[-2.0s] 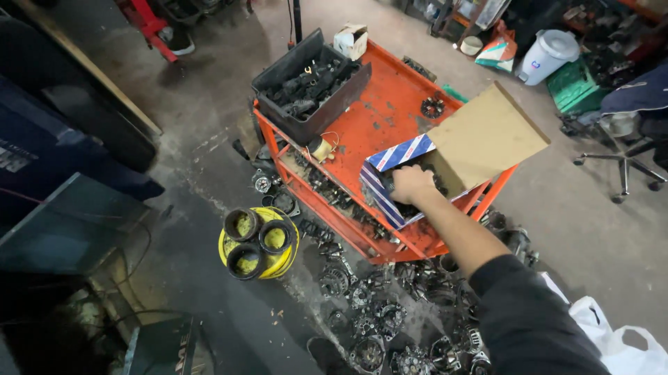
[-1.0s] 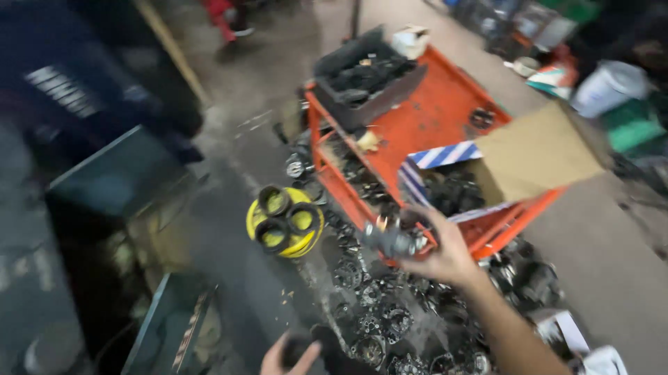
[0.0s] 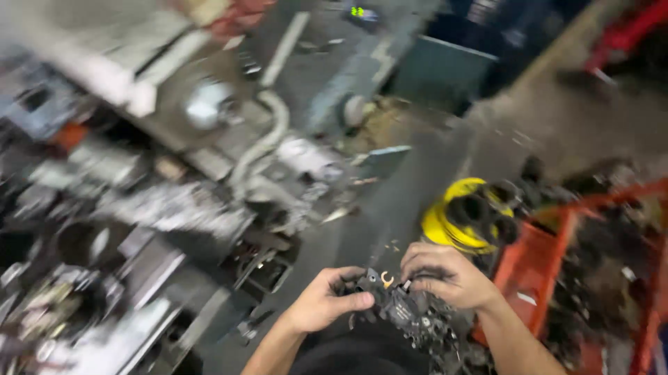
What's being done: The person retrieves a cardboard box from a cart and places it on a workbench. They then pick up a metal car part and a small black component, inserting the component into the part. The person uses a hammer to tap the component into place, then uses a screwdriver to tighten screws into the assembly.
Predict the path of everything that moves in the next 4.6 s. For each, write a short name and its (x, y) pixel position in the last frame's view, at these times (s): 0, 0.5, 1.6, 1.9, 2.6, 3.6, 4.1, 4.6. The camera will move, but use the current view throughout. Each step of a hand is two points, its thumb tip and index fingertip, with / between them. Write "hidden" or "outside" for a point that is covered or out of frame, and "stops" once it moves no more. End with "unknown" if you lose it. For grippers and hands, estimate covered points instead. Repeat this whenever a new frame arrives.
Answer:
black voltage regulator: (397, 302) (309, 343) outside outside outside outside outside outside
left hand: (367, 302)/(376, 287) (291, 360)/(293, 332) outside outside outside outside outside outside
right hand: (411, 289)/(406, 283) (323, 327)/(315, 322) outside outside outside outside outside outside

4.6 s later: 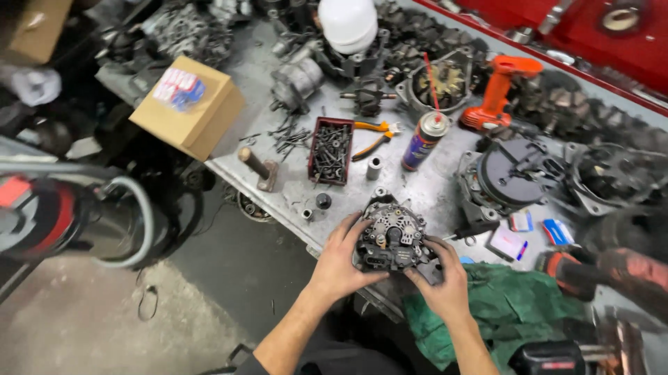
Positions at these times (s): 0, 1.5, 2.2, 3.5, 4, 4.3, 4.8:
black voltage regulator: (395, 255) (407, 235) (407, 235) (407, 235) (407, 235) (418, 241) (416, 239)
silver alternator with exposed rectifier: (390, 233) (405, 224) stops
small metal screw: hidden hidden hidden (303, 228) (404, 271) (435, 257) (429, 252)
left hand: (382, 277)/(369, 221) (264, 133)/(265, 130) (303, 125)/(306, 121) (299, 222)/(306, 207) (382, 244)/(396, 207) (415, 253)/(428, 212) (414, 252)/(424, 215)
right hand: (407, 273)/(424, 242) (427, 298)/(436, 292) (379, 277)/(388, 276) (300, 238)/(306, 232) (400, 280)/(404, 275) (436, 265)/(438, 264) (429, 255)/(431, 259)

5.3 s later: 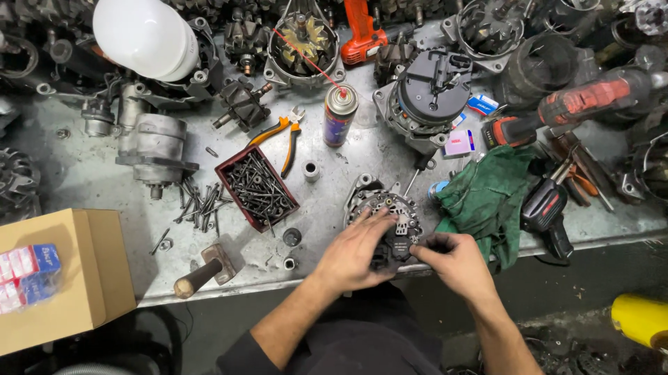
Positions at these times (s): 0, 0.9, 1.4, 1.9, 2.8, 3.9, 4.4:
black voltage regulator: (397, 248) (378, 253) stops
silver alternator with exposed rectifier: (383, 221) (367, 229) stops
thin metal screw: hidden hidden hidden hidden (144, 262) (85, 310) outside
left hand: (391, 274)/(394, 218) (151, 365)/(146, 337) (172, 256)/(174, 236) (164, 246)/(161, 236) (152, 270)/(145, 263) (89, 311)/(64, 316) outside
right hand: (415, 254)/(418, 254) (441, 241)/(451, 238) unknown

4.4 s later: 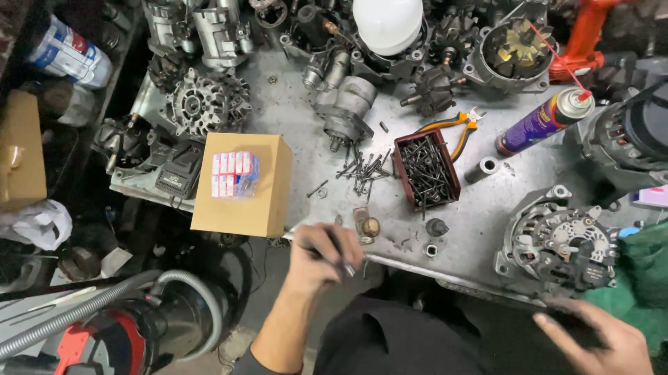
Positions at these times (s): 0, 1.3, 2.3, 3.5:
left hand: (337, 269)/(325, 253) (324, 189)/(324, 181) (348, 214)/(308, 192) (419, 172)/(415, 159)
right hand: (545, 326)/(555, 304) (511, 330)/(514, 305) (430, 217)/(436, 199) (493, 329)/(485, 300)

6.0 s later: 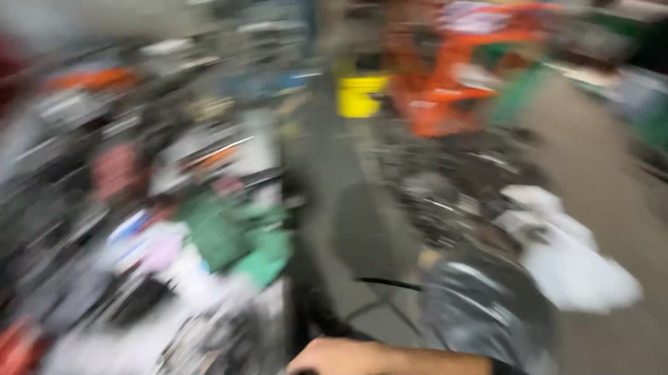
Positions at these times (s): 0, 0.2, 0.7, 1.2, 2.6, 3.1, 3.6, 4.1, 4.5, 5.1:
left hand: (212, 371)/(201, 371) outside outside outside outside outside outside outside outside outside

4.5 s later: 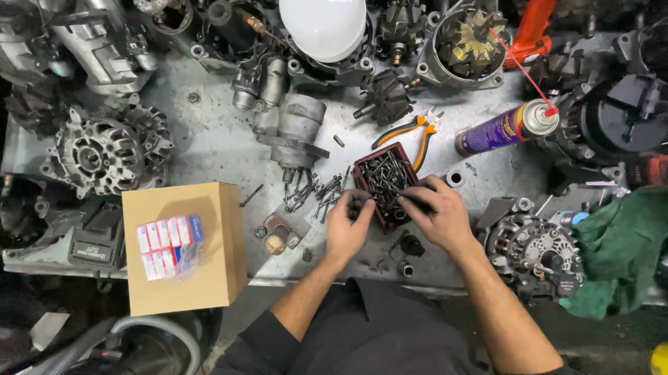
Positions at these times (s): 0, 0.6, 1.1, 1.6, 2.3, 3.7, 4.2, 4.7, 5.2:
dark red bin of screws: (387, 184) (396, 184) (401, 188) (398, 187) (386, 206) (394, 208) stops
left hand: (371, 203)/(369, 200) (382, 202)/(374, 189) (401, 222)/(398, 174) (406, 227)/(400, 169) (413, 245)/(410, 199) (401, 225)/(400, 217) (400, 225)/(411, 205) (399, 229)/(403, 217) (400, 231)/(402, 215)
right hand: (401, 202)/(403, 196) (408, 238)/(413, 224) (430, 220)/(439, 215) (432, 203)/(438, 197) (430, 207)/(433, 198) (424, 239)/(425, 221) (416, 245)/(425, 218) (419, 242)/(417, 222) (415, 248)/(417, 223)

